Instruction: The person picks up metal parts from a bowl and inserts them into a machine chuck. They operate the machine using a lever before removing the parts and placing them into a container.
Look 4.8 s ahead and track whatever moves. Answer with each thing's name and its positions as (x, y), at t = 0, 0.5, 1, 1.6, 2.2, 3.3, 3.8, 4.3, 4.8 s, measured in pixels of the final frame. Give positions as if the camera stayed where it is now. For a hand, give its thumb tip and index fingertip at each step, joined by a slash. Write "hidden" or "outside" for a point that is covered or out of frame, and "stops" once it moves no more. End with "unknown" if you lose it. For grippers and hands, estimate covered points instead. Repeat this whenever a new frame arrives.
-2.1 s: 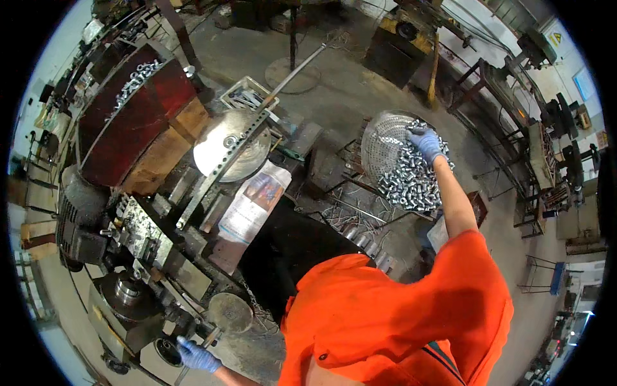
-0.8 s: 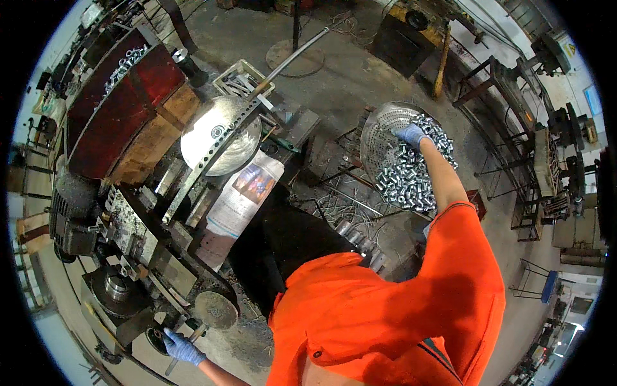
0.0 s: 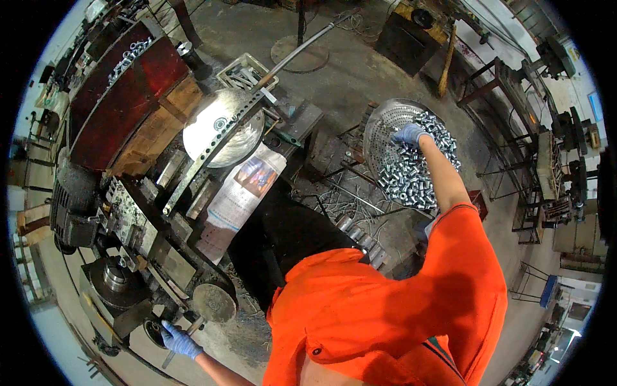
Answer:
long dark chuck clamping lever: (154, 369) (154, 369) (154, 369) (154, 369) (154, 369) (154, 369) outside (193, 385) outside
small shiny metal sleeve: hidden hidden (392, 127) (396, 127) (177, 264) (117, 265) hidden hidden hidden
left hand: (161, 321)/(174, 327) (163, 326)/(175, 332) (161, 320)/(175, 328) (163, 319)/(175, 324) (170, 275)/(173, 261) (160, 369)/(159, 362) (208, 385)/outside outside outside
right hand: (392, 137)/(401, 138) (383, 128)/(387, 128) (385, 129)/(387, 125) (390, 131)/(395, 128) (214, 282)/(189, 267) (139, 280)/(135, 259) (136, 274)/(124, 253) (138, 271)/(130, 245) (134, 271)/(134, 249)

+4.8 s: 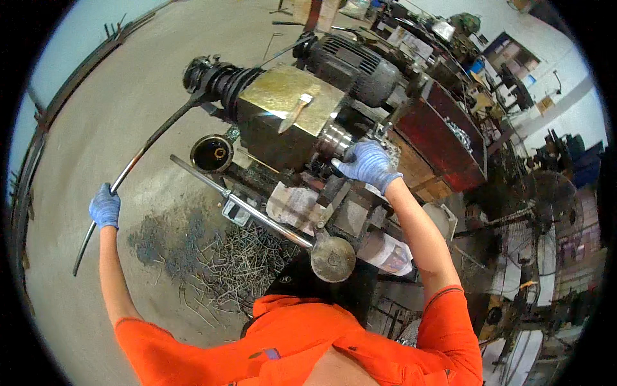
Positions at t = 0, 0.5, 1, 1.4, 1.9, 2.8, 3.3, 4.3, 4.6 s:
wooden-handled brush: (295, 113) (295, 113) (331, 138) (349, 156) (299, 111) stops
long dark chuck clamping lever: (128, 169) (138, 190) stops
steel feed lever with disc and perforated link: (467, 256) (467, 256) (467, 256) (467, 256) (461, 252) (461, 293) (447, 294) (436, 303) (437, 304)
sliding steel tool carriage: (386, 152) (386, 152) (386, 152) (386, 152) (386, 152) (377, 161) (383, 161) (369, 160) (368, 159)
left hand: (110, 191)/(106, 186) (238, 140)/(230, 120) (320, 153)/(317, 140) (343, 170)/(340, 158) (279, 130)/(275, 104) (254, 214)/(245, 217) (174, 178)/(171, 184) (200, 165)/(202, 169) (206, 168)/(207, 171)
right hand: (337, 163)/(353, 164) (429, 219)/(433, 217) (428, 264)/(430, 265) (430, 266)/(433, 265) (461, 259)/(468, 258) (442, 279)/(448, 279) (451, 309)/(454, 313) (436, 344)/(440, 349) (434, 346)/(439, 349)

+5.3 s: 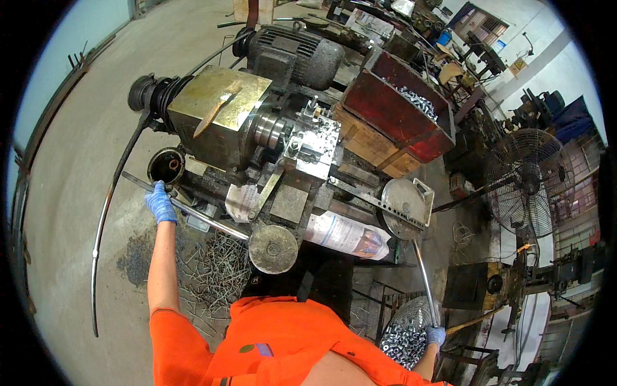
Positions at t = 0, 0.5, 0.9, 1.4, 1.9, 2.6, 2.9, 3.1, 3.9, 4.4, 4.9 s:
right hand: (430, 327)/(436, 330) (427, 329)/(434, 328) (428, 329)/(435, 331) (427, 330)/(434, 332) (425, 330)/(434, 332) (425, 331)/(433, 333) (425, 330)/(434, 333) (424, 330)/(433, 331) (420, 335)/(432, 334) (418, 336)/(424, 340) (418, 336)/(424, 339)

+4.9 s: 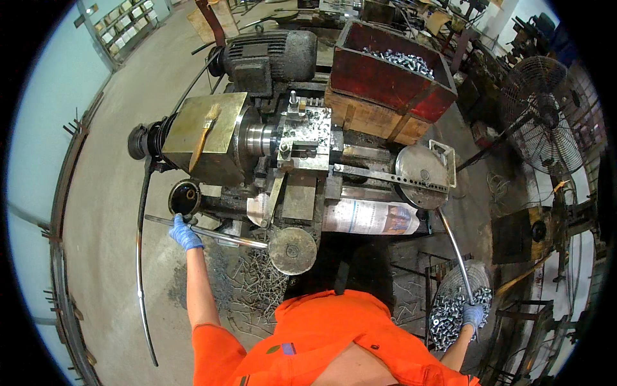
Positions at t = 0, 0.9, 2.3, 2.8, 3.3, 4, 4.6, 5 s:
long dark chuck clamping lever: (139, 246) (139, 246) (139, 246) (159, 234) (156, 233) (154, 252) stops
steel feed lever with disc and perforated link: (459, 258) (468, 182) (476, 183) stops
chrome lever with round hub: (204, 232) (207, 232) (211, 230) (211, 230) (211, 230) (227, 239) (203, 230) (205, 230)
small shiny metal sleeve: hidden (273, 138) (273, 138) (271, 139) (269, 139) (443, 150) hidden hidden
left hand: (179, 213)/(182, 213) (182, 215)/(185, 218) (175, 233)/(171, 232) (161, 254)/(159, 265) (168, 258)/(156, 258) (233, 214)/(228, 211) (226, 209)/(224, 212) (227, 209)/(225, 211)
right hand: (466, 305)/(474, 307) (466, 187)/(480, 177) (359, 158)/(364, 149) (257, 156)/(273, 144) (261, 148)/(282, 140) (439, 168)/(447, 158) (450, 290)/(456, 293) (448, 287)/(455, 289)

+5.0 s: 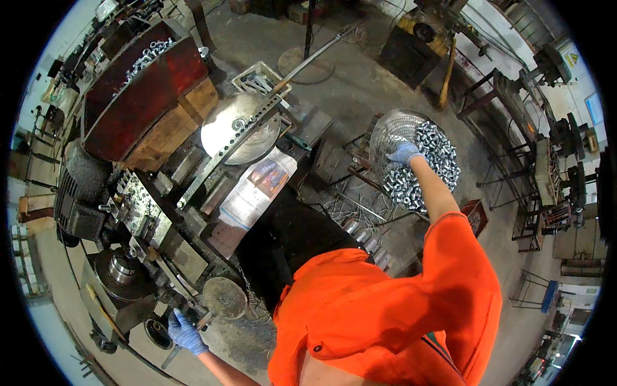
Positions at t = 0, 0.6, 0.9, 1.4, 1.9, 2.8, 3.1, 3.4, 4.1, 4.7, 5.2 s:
wooden-handled brush: (102, 310) (102, 310) (102, 310) (102, 310) (102, 310) (102, 310) (102, 310) (102, 310) (102, 310) (102, 310) (124, 284)
long dark chuck clamping lever: (154, 368) (154, 368) (154, 368) (154, 368) (154, 368) (178, 379) (189, 383) outside outside outside outside
small shiny metal sleeve: (389, 154) (315, 166) (215, 258) (199, 263) (187, 266) hidden hidden hidden hidden (123, 258) (123, 258)
left hand: (177, 310)/(180, 310) (162, 303)/(167, 294) (203, 273)/(221, 263) (187, 277)/(200, 270) (183, 280)/(193, 276) (207, 381)/(202, 385) outside outside outside (132, 357)/(120, 360) (132, 297)/(125, 293)
right hand: (388, 156)/(397, 150) (325, 185)/(320, 175) (239, 281)/(220, 277) (218, 289)/(203, 283) (206, 300)/(193, 292) (143, 266)/(135, 243) (143, 269)/(138, 247) (144, 270)/(138, 244) (143, 270)/(137, 247) (151, 264)/(150, 250) (275, 207)/(279, 201)

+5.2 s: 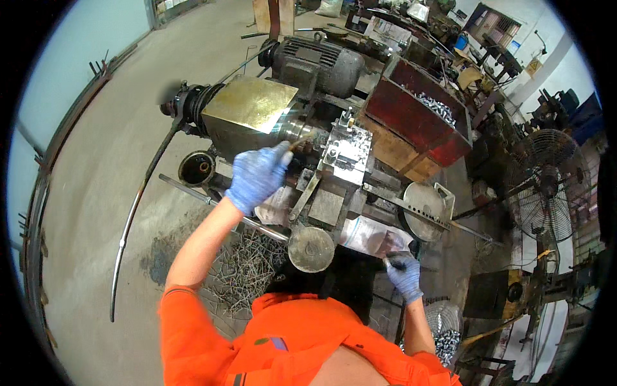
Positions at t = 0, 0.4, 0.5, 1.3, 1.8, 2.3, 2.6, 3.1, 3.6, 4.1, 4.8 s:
wooden-handled brush: (297, 143) (308, 150) (300, 154) (250, 117) stops
steel feed lever with disc and perforated link: (472, 232) (472, 232) (472, 232) (464, 229) (461, 271) (452, 272) (451, 278) (450, 283) stops
left hand: (289, 153)/(284, 143) (305, 158)/(302, 150) (295, 159)/(292, 150) (180, 213)/(180, 214) (219, 219)/(216, 215) (179, 199)/(179, 202) (181, 177)/(180, 188) (186, 180)/(184, 189) stops
right hand: (385, 260)/(390, 261) (387, 259)/(391, 260) (390, 259)/(393, 260) (461, 236)/(472, 227) (452, 269)/(461, 268) (460, 307)/(464, 308) (455, 326)/(460, 328) (451, 328)/(458, 332) (452, 328)/(455, 333) (450, 332)/(455, 334) (450, 333)/(454, 334)

